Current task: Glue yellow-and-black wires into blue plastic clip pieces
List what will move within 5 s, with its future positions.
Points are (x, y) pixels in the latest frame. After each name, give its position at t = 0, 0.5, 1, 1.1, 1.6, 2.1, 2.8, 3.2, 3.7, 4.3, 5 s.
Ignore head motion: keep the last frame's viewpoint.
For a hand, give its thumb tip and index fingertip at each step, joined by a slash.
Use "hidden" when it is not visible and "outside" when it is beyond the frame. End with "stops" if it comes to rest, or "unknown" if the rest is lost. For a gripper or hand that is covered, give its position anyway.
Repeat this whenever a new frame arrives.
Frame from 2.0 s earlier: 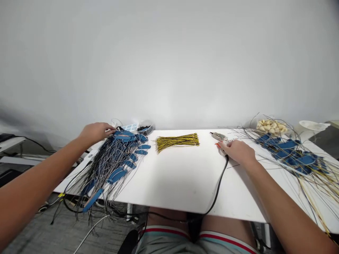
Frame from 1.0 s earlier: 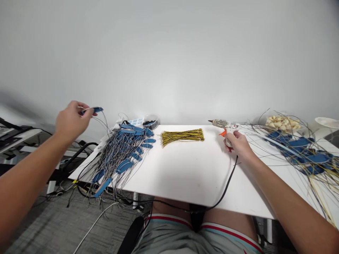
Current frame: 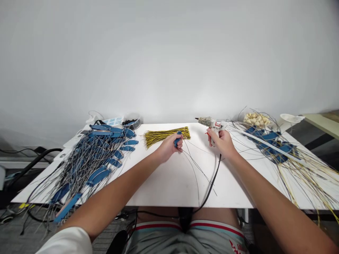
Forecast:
hot glue gun: (211, 125) (212, 125) (223, 120) (224, 119) (201, 132) (201, 131) (206, 129) (206, 128) (211, 128) (216, 122) (213, 127)
blue plastic clip with gray wires: (177, 139) (176, 142) (172, 135) (172, 136) (184, 145) (190, 146) (190, 145) (190, 144) (187, 142) (179, 136) (178, 135)
left hand: (181, 135)/(181, 139) (180, 135)/(181, 144) (176, 132)/(174, 135) (178, 133)/(174, 135) (188, 142)/(186, 145) (188, 143)/(188, 147) (187, 144)/(189, 144) (186, 143)/(189, 142) (183, 141)/(186, 140) (176, 134)/(178, 136) (174, 133)/(176, 134)
right hand: (207, 129)/(208, 136) (207, 130)/(209, 138) (216, 125)/(215, 130) (213, 127)/(213, 126) (191, 143)/(192, 141) (193, 142)/(196, 143) (198, 137)/(202, 140) (198, 136)/(203, 140) (198, 136)/(203, 137) (209, 127)/(207, 134) (203, 129)/(203, 132)

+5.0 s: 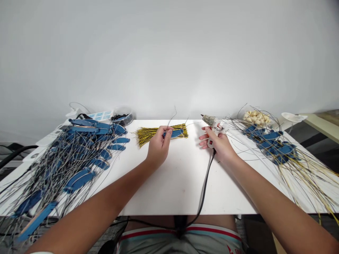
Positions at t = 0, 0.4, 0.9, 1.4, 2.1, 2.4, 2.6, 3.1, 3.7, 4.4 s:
hot glue gun: (215, 125) (204, 128) (201, 133) (205, 131) (223, 121) stops
blue plastic clip with gray wires: (175, 133) (182, 139) (184, 143) (185, 139) (199, 128) (198, 129) (197, 129) (198, 130) stops
single yellow-and-black wire: hidden hidden hidden hidden hidden hidden hidden hidden (151, 135) (207, 166)
left hand: (171, 131)/(172, 132) (180, 137)/(177, 138) (181, 139)/(177, 142) (172, 135)/(170, 140) (169, 131)/(166, 138) (135, 130)/(134, 128) (130, 133)/(129, 133) (129, 134)/(129, 134) (104, 122)/(102, 121) (175, 153)/(175, 153)
right hand: (204, 127)/(203, 130) (193, 135)/(190, 135) (189, 140)/(188, 140) (192, 138)/(192, 136) (206, 127)/(205, 126) stops

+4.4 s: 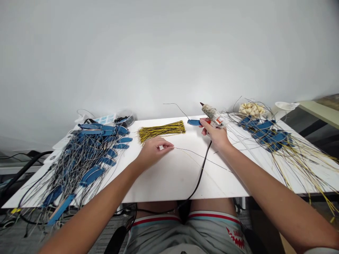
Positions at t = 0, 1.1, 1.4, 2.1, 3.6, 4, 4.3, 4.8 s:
hot glue gun: (213, 116) (212, 117) (212, 116) (212, 116) (194, 132) stops
blue plastic clip with gray wires: (194, 123) (193, 125) (193, 123) (193, 122) (170, 131) stops
single yellow-and-black wire: (203, 157) hidden hidden (199, 173) stops
right hand: (201, 120)/(201, 121) (199, 119)/(201, 123) (199, 120)/(201, 124) (199, 120)/(200, 122) (187, 137)/(190, 143) stops

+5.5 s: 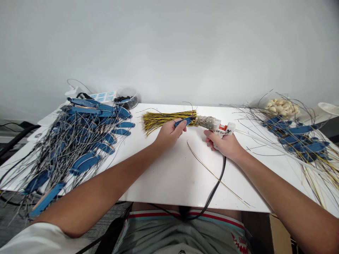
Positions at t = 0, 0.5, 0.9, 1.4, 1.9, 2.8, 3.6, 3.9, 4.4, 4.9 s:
hot glue gun: (215, 126) (215, 125) (215, 126) (214, 126) (214, 126) (214, 126) (234, 112) (229, 117) (227, 122) (226, 120)
single yellow-and-black wire: (215, 176) (215, 176) (215, 176) (215, 176) (215, 176) (215, 176) (215, 176) (215, 176) (215, 176) (218, 158)
right hand: (204, 131)/(208, 140) (204, 131)/(208, 141) (204, 132)/(208, 140) (204, 132)/(208, 141) (204, 132)/(207, 139) (203, 132)/(207, 141) (233, 114)/(225, 121) (227, 115)/(221, 120) (226, 121)/(234, 134) (185, 144)/(187, 148)

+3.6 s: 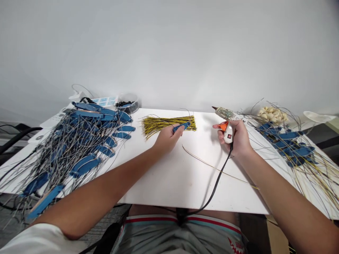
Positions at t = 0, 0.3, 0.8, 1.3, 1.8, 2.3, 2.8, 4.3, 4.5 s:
hot glue gun: (228, 119) (224, 123) (222, 128) (222, 125) stops
blue plastic clip with gray wires: (182, 127) (180, 125) (182, 127) (178, 125) (184, 129) (188, 134) stops
single yellow-and-black wire: (218, 170) (218, 170) (218, 170) (210, 165) (219, 148) (222, 148) (223, 149) hidden hidden
left hand: (184, 127)/(179, 136) (181, 125)/(178, 135) (183, 126)/(179, 137) (180, 124)/(178, 134) (186, 129)/(183, 140) (190, 134)/(188, 145) stops
right hand: (228, 121)/(221, 126) (222, 121)/(217, 126) (222, 127)/(229, 139) (183, 148)/(186, 151) (197, 129)/(201, 136) (200, 131)/(196, 139) (207, 129)/(202, 137) (198, 133)/(194, 139) (198, 132)/(193, 139)

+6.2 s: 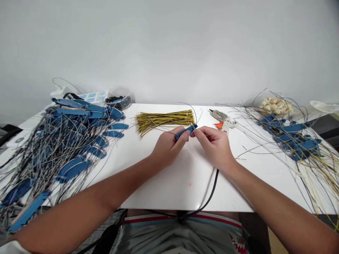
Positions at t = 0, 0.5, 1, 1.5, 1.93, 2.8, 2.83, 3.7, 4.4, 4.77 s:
blue plastic clip with gray wires: (186, 131) (188, 131) (189, 131) (190, 132) (189, 133) (190, 133) (190, 133) (190, 133) (182, 125) (181, 123)
single yellow-and-black wire: (239, 159) (239, 159) (240, 159) (240, 159) (241, 160) (240, 160) (240, 160) (240, 160) (217, 149) (218, 146)
left hand: (188, 132)/(185, 143) (189, 132)/(189, 139) (190, 133)/(188, 137) (191, 134)/(190, 138) (192, 134)/(191, 136) (190, 135)/(195, 125) (190, 134)/(195, 125) (190, 134)/(194, 125) (182, 125)/(187, 118) (180, 124)/(184, 117)
right hand: (195, 131)/(192, 139) (196, 130)/(193, 138) (197, 130)/(197, 141) (197, 130)/(198, 144) (197, 130)/(198, 144) (196, 131)/(197, 145) (196, 131)/(197, 145) (196, 133)/(197, 145) (224, 119)/(231, 132) (217, 124)/(228, 135)

